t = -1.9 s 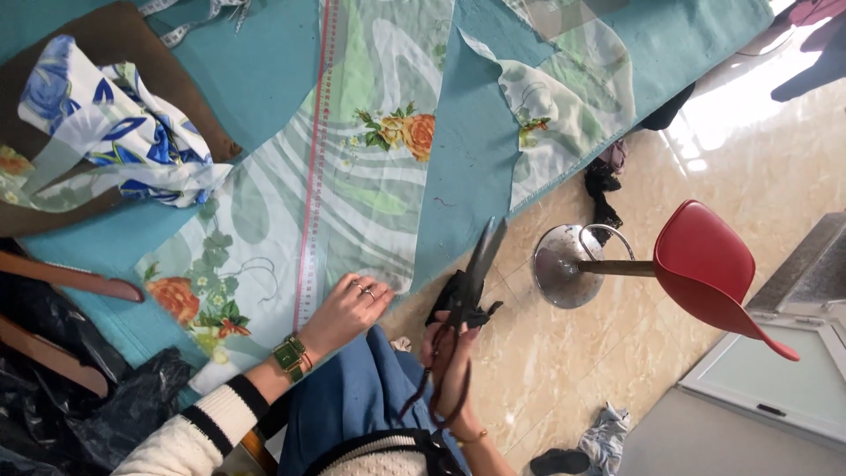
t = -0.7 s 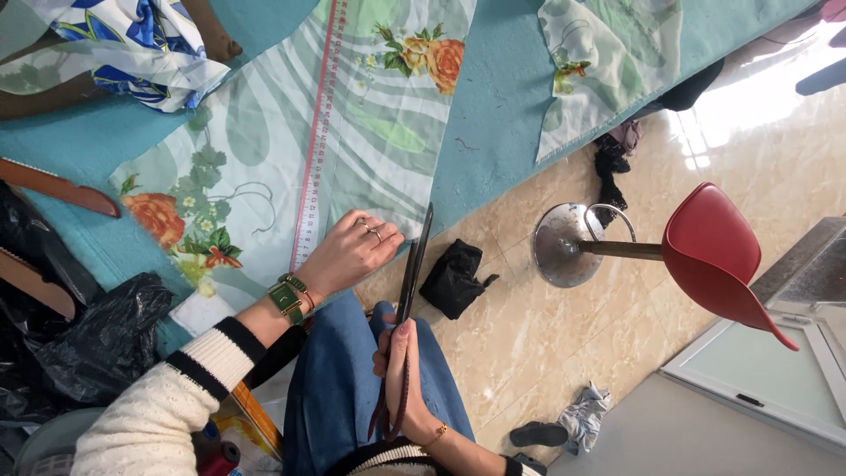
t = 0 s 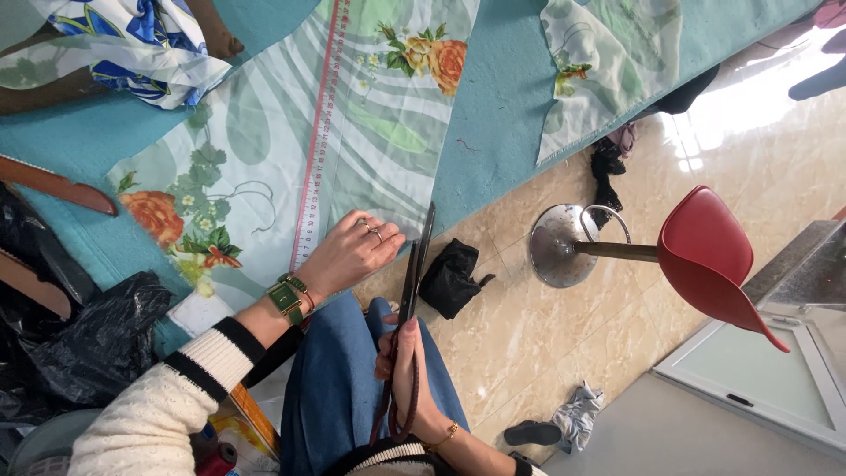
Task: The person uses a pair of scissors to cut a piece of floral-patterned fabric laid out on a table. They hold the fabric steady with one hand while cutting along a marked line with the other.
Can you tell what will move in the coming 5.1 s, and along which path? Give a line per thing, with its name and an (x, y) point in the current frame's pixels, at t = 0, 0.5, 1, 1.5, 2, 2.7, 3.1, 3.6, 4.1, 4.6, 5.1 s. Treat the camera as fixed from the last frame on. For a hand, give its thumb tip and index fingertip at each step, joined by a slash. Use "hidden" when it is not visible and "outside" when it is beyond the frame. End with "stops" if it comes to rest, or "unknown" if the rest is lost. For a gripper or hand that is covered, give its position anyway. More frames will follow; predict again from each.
large black tailor's scissors: (407, 311) (410, 288) (411, 291) (414, 286) (413, 264) (418, 256) (421, 240) (418, 233) (417, 223) (422, 214) (421, 204)
left hand: (396, 238)/(396, 240) (397, 240)/(397, 242) (398, 239)/(398, 240) (397, 240)/(398, 238) (395, 242)/(399, 238) (396, 239)/(399, 233) (399, 240)/(400, 230) (393, 238)/(394, 233) (389, 236)/(389, 233) (408, 189)/(408, 172) (422, 140)/(418, 129)
right hand: (413, 318)/(383, 326) (412, 297)/(385, 305) (410, 296)/(388, 309) (421, 290)/(387, 305) (416, 266)/(391, 280) (421, 259)/(394, 279) (416, 242)/(398, 262) (414, 236)/(401, 262) (414, 223)/(402, 253) (424, 213)/(402, 241) (422, 203)/(399, 231)

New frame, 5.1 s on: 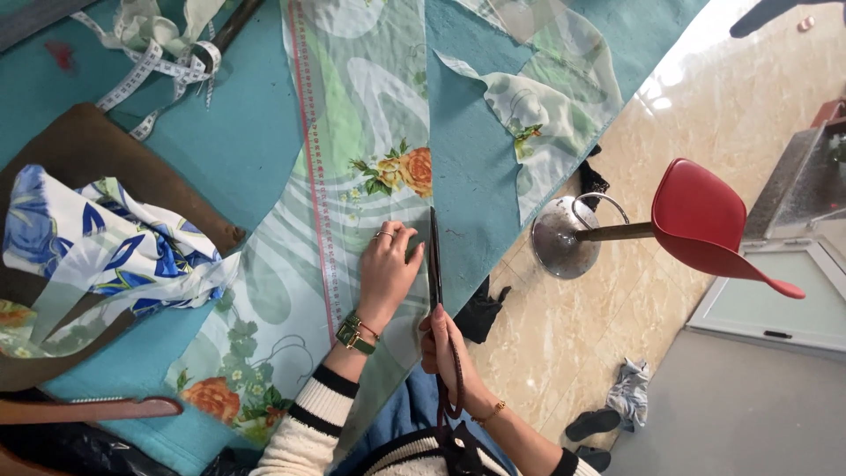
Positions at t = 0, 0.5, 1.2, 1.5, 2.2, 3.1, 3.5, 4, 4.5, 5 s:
large black tailor's scissors: (438, 307) (441, 298) (435, 285) (436, 270) (435, 250) (435, 223) (434, 223) (433, 201) (432, 194) (431, 179)
right hand: (439, 308)/(425, 335) (441, 301)/(422, 323) (433, 284)/(424, 312) (433, 268)/(421, 294) (432, 248)/(420, 277) (429, 216)/(420, 248) (428, 214)/(422, 247) (423, 195)/(424, 232) (429, 184)/(425, 219) (426, 171)/(418, 210)

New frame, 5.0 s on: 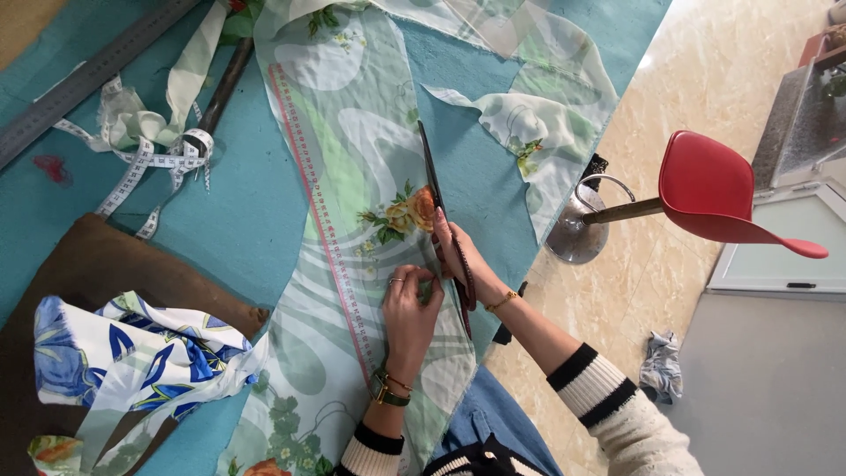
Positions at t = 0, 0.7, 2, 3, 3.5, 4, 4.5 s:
large black tailor's scissors: (442, 216) (437, 195) (429, 152) (422, 123) (419, 114) (416, 104) (483, 165)
right hand: (435, 210)/(432, 246) (431, 185)/(428, 219) (422, 142)/(422, 180) (413, 108)/(418, 154) (409, 96)/(417, 143) (405, 87)/(413, 133) (485, 155)/(466, 187)

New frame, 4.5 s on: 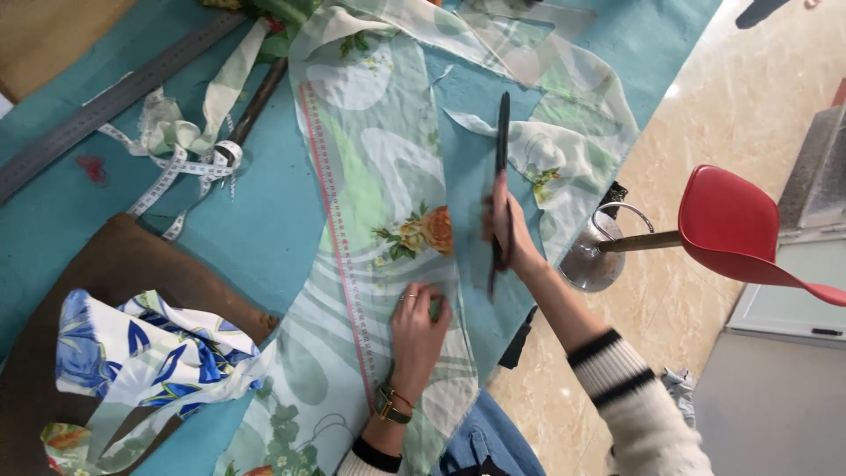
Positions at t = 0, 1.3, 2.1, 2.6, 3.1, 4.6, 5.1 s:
large black tailor's scissors: (500, 185) (515, 446) outside outside outside (470, 430) (463, 402)
left hand: (443, 300)/(441, 297) (455, 418)/(450, 412) (451, 419)/(458, 415) (453, 425)/(458, 425) (455, 422)/(459, 421) (464, 434)/(458, 424) (459, 432)/(460, 431)
right hand: (502, 175)/(482, 205) (536, 450)/(491, 442) outside outside outside (473, 427)/(469, 457) (462, 400)/(459, 426)

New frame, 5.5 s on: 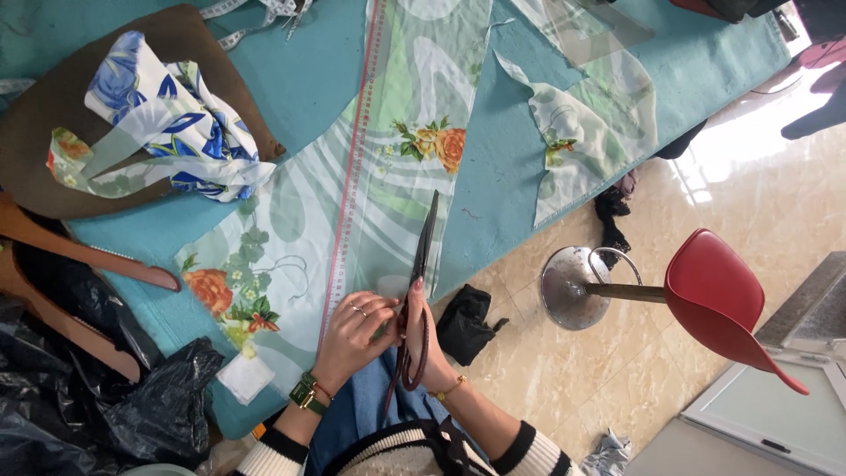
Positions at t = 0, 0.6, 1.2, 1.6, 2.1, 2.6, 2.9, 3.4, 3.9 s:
large black tailor's scissors: (416, 287) (419, 271) (423, 245) (428, 228) (433, 207) (443, 176) (440, 176) (446, 147) (451, 133)
left hand: (397, 319)/(394, 316) (390, 316)/(387, 318) (383, 311)/(385, 314) (383, 308)/(386, 312) (381, 308)/(384, 311) (377, 309)/(381, 307) stops
right hand: (417, 283)/(406, 314) (420, 266)/(410, 300) (422, 241)/(414, 272) (427, 220)/(419, 254) (435, 198)/(420, 231) (443, 166)/(429, 200) (441, 164)/(430, 200) (445, 133)/(435, 172) (451, 119)/(440, 156)

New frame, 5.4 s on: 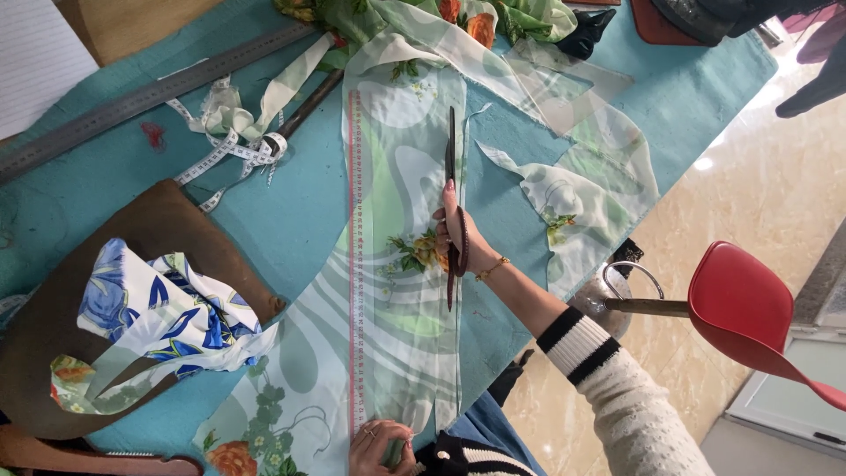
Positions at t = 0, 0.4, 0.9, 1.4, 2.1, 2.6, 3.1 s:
large black tailor's scissors: (451, 193) (451, 196) (451, 167) (452, 155) (453, 143) (474, 162) (546, 173)
right hand: (447, 181)/(439, 219) (445, 180)/(442, 218) (447, 152)/(441, 193) (450, 139)/(443, 180) (453, 124)/(444, 166) (477, 143)/(472, 183) (534, 199)/(554, 181)

